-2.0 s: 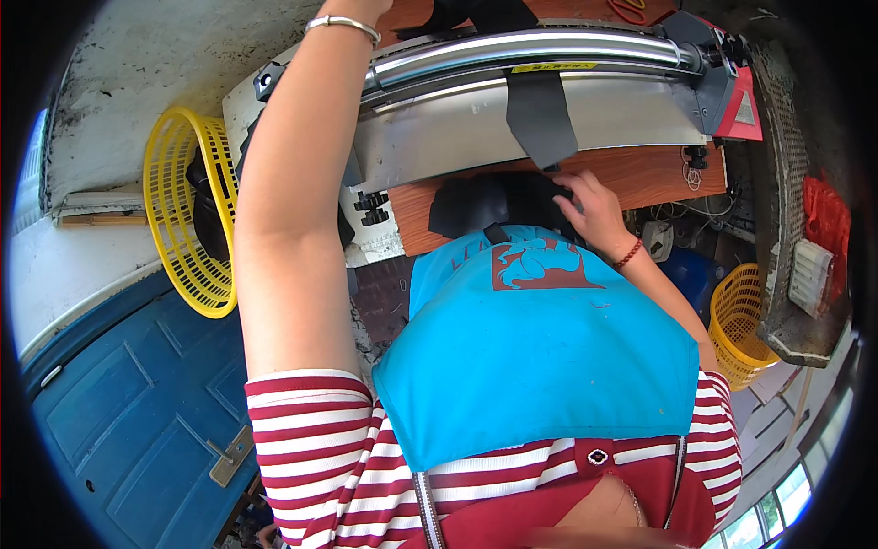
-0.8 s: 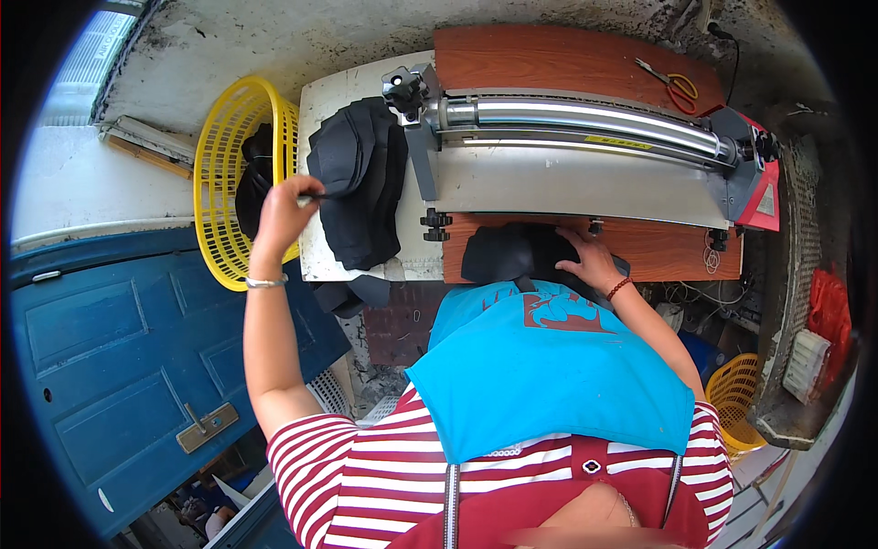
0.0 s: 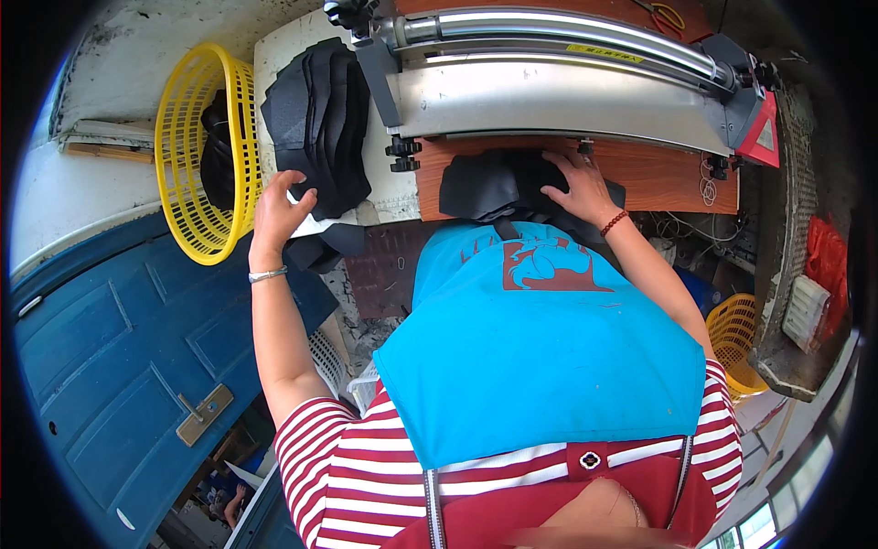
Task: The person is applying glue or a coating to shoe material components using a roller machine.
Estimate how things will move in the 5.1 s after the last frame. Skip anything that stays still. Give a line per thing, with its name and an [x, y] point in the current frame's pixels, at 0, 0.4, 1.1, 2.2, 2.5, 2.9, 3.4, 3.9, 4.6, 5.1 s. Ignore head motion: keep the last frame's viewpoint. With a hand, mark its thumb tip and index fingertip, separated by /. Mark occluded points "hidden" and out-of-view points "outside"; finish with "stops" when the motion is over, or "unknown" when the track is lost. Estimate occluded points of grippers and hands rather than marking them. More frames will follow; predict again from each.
black shoe material piece: hidden [524, 184] [531, 168] [577, 82] [577, 82] outside hidden hidden [528, 7] hidden
black shoe material piece: hidden hidden hidden [509, 188] [506, 186] [575, 138] [578, 91] hidden hidden hidden
black shoe material piece: hidden hidden hidden hidden hidden hidden hidden [508, 190] [563, 109] [592, 95]
left hand: [309, 192]/[298, 180] [316, 179]/[315, 171] [491, 69]/[497, 43] outside unknown
right hand: [547, 189]/[546, 155] [517, 191]/[514, 161] [549, 163]/[549, 151] [506, 186]/[507, 169] [504, 185]/[509, 176] [593, 125]/[589, 119] [587, 127]/[593, 120] [509, 182]/[512, 170] [576, 86]/[577, 82] [536, 180]/[540, 169]

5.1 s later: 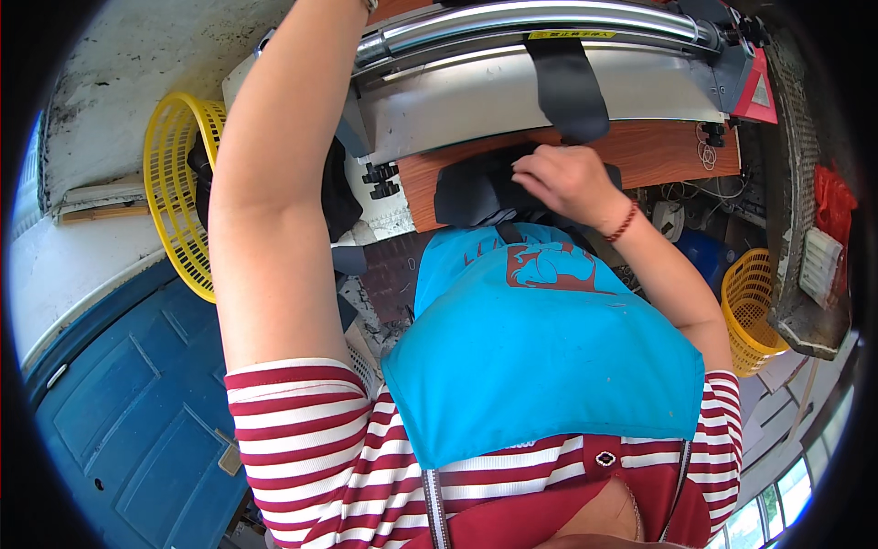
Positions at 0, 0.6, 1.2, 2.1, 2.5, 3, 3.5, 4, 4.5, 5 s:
black shoe material piece: hidden [500, 186] [548, 127] [555, 115] [544, 74] hidden hidden hidden hidden hidden
black shoe material piece: hidden hidden hidden hidden hidden [501, 185] [509, 165] [541, 97] [539, 77] [539, 77]
left hand: outside outside outside outside/[481, 13] outside unknown
right hand: [521, 180]/[523, 169] [499, 201]/[491, 176] [566, 124]/[570, 104] [573, 76]/[575, 65] [505, 184]/[504, 163] [496, 179]/[495, 155] [517, 160]/[519, 145] [544, 59]/[550, 55] [500, 184]/[498, 163] [499, 183]/[498, 173]

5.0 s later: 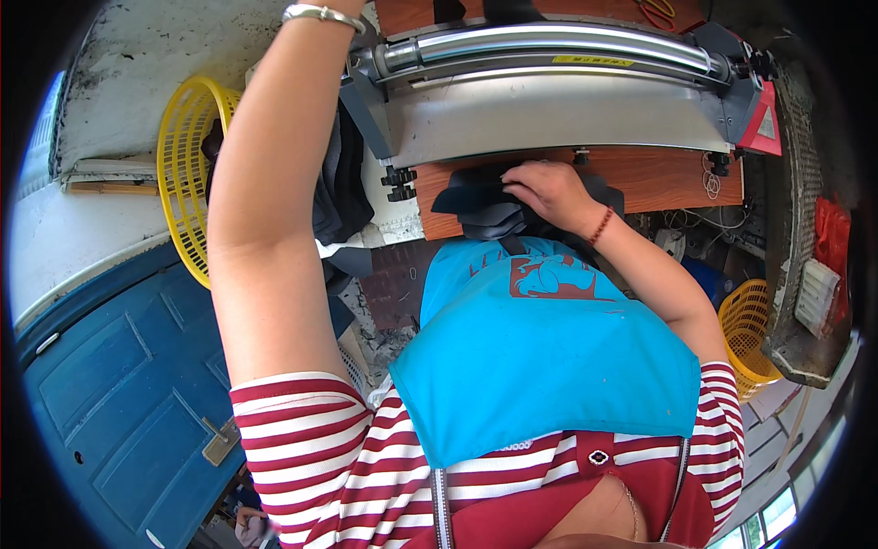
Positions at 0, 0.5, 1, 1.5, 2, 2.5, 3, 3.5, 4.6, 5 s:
black shoe material piece: [494, 188] [559, 118] [575, 90] [575, 90] hidden hidden hidden hidden hidden hidden
black shoe material piece: hidden hidden [511, 191] [496, 185] [555, 124] [566, 99] [566, 99] hidden hidden hidden
black shoe material piece: hidden hidden hidden hidden hidden [522, 180] [506, 178] [554, 150] [510, 19] [372, 14]
left hand: outside [513, 19]/[493, 33] outside unknown
right hand: [510, 196]/[511, 187] [567, 97]/[564, 85] [525, 201]/[526, 186] [512, 199]/[513, 186] [569, 101]/[561, 91] [573, 170]/[576, 159] [508, 175]/[503, 151] [577, 144]/[578, 126] [509, 183]/[511, 159] [506, 176]/[505, 162]

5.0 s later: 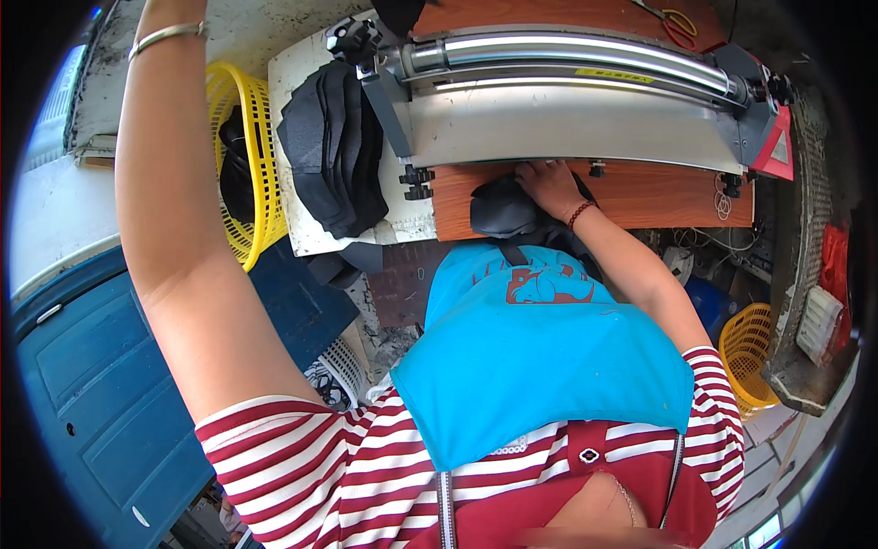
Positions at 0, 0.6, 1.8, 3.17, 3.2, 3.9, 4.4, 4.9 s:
black shoe material piece: [398, 14] [303, 113] [309, 139] hidden hidden hidden hidden hidden
black shoe material piece: hidden [518, 203] [558, 207] [614, 97] [614, 97] hidden hidden hidden
black shoe material piece: hidden hidden hidden [511, 213] [511, 213] [552, 191] [590, 129] [610, 104]
right hand: [520, 183]/[520, 169] [523, 184]/[518, 177] [574, 186]/[574, 172] [520, 209]/[520, 188] [519, 210]/[520, 189] [569, 175]/[569, 158] [608, 116]/[606, 107] [597, 183]/[600, 176]

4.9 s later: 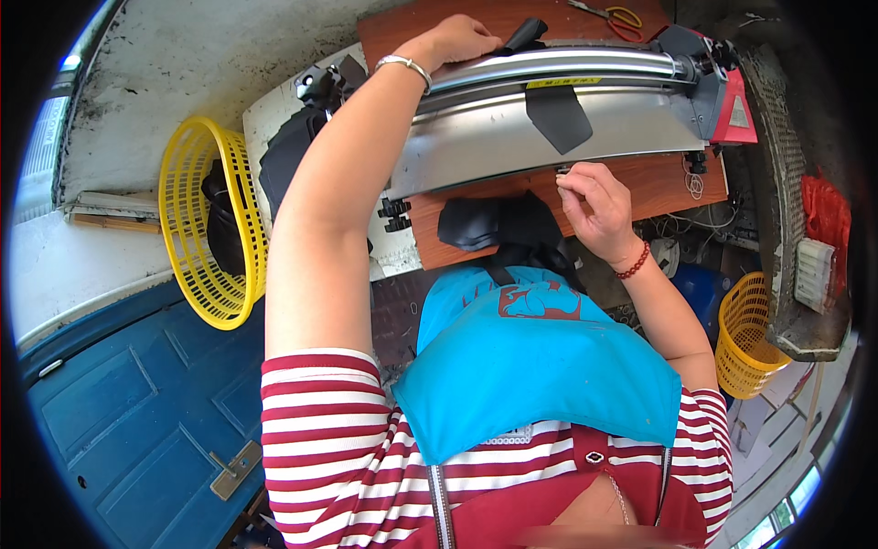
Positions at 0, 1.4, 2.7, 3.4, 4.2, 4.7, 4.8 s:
black shoe material piece: [508, 220] [482, 223] [536, 151] [547, 110] hidden hidden hidden
black shoe material piece: hidden hidden [500, 222] [482, 221] [546, 190] [546, 167] [545, 164]
bunch of black shoe material pieces: hidden hidden [415, 38] hidden hidden [496, 37] [499, 37]
left hand: [490, 46]/[483, 50] outside [484, 51]/[463, 62] outside outside [487, 44]/[486, 52] [488, 45]/[487, 51]
right hand: [559, 188]/[559, 180] [494, 218]/[490, 198] [552, 131]/[543, 125] [494, 217]/[494, 198] [566, 173]/[555, 162] [569, 160]/[557, 152] [568, 156]/[556, 149]

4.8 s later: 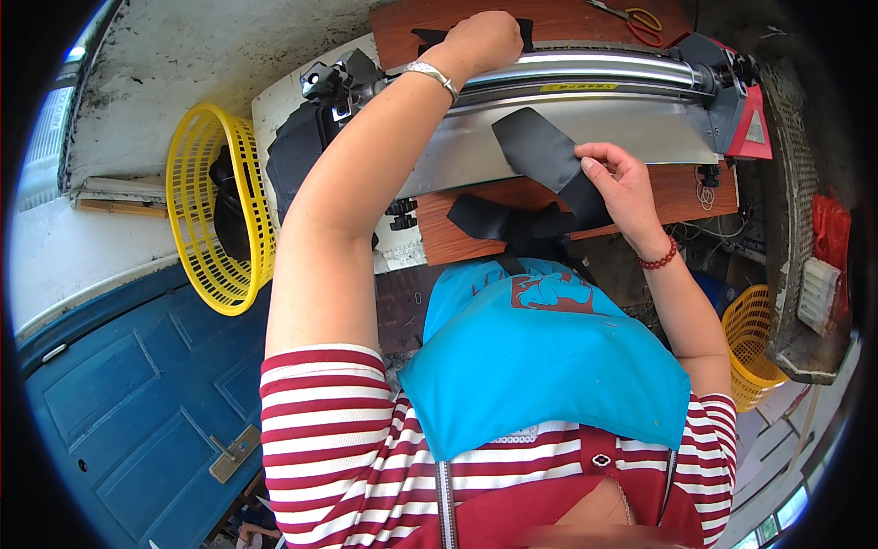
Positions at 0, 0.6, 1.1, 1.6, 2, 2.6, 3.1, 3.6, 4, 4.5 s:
black shoe material piece: [560, 169] [549, 145] [574, 123] [574, 123] hidden hidden hidden hidden hidden hidden
black shoe material piece: [505, 224] [505, 224] [505, 224] [501, 220] [503, 217] [505, 234] [602, 174] [544, 159] [558, 136] [531, 56]
bunch of black shoe material pieces: [521, 34] [506, 34] [468, 39] [449, 49] hidden hidden hidden [486, 16] [478, 15] [504, 33]
left hand: [509, 42]/[508, 48] [511, 49]/[493, 58] outside outside outside outside outside [511, 49]/[482, 61] [492, 38]/[474, 43] [503, 44]/[491, 41]
right hand: [583, 162]/[572, 154] [564, 126]/[555, 116] [549, 194]/[548, 185] [514, 223]/[510, 206] [517, 217]/[514, 195] [533, 226]/[523, 218] [618, 182]/[614, 164] [563, 144]/[552, 137] [596, 126]/[596, 117] [610, 217]/[612, 207]

